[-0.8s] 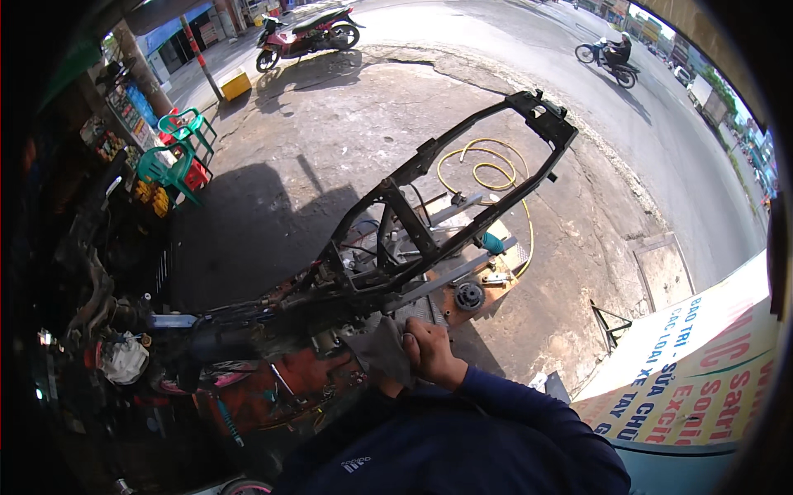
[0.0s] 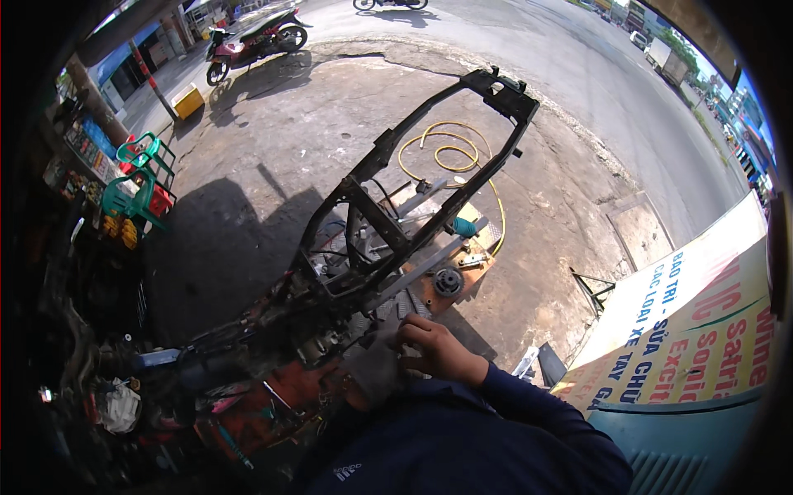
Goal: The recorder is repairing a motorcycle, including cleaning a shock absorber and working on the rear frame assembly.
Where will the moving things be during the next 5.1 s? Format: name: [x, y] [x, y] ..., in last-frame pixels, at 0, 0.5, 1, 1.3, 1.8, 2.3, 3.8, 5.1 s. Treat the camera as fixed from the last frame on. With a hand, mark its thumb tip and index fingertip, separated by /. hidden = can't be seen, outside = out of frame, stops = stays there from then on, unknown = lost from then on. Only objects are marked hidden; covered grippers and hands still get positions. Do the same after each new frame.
grey cleaning rag: [370, 366] [357, 371] [359, 373] [365, 365] [369, 371] [341, 410] [293, 406] [293, 406]
small metal bushing: hidden hidden hidden [394, 359] [398, 363] [406, 351] [423, 315] [324, 181]
left hand: [409, 363]/[412, 347] [393, 368]/[387, 350] [395, 365]/[388, 349] [392, 361]/[385, 348] [398, 368]/[392, 357] [306, 441]/[301, 430] [389, 324]/[390, 325] [403, 332]/[405, 332]
right hand: [402, 364]/[400, 343] [397, 378]/[385, 358] [400, 373]/[393, 347] [399, 365]/[397, 351] [402, 373]/[396, 361] [408, 347]/[406, 344] [420, 306]/[420, 310] [319, 179]/[319, 181]

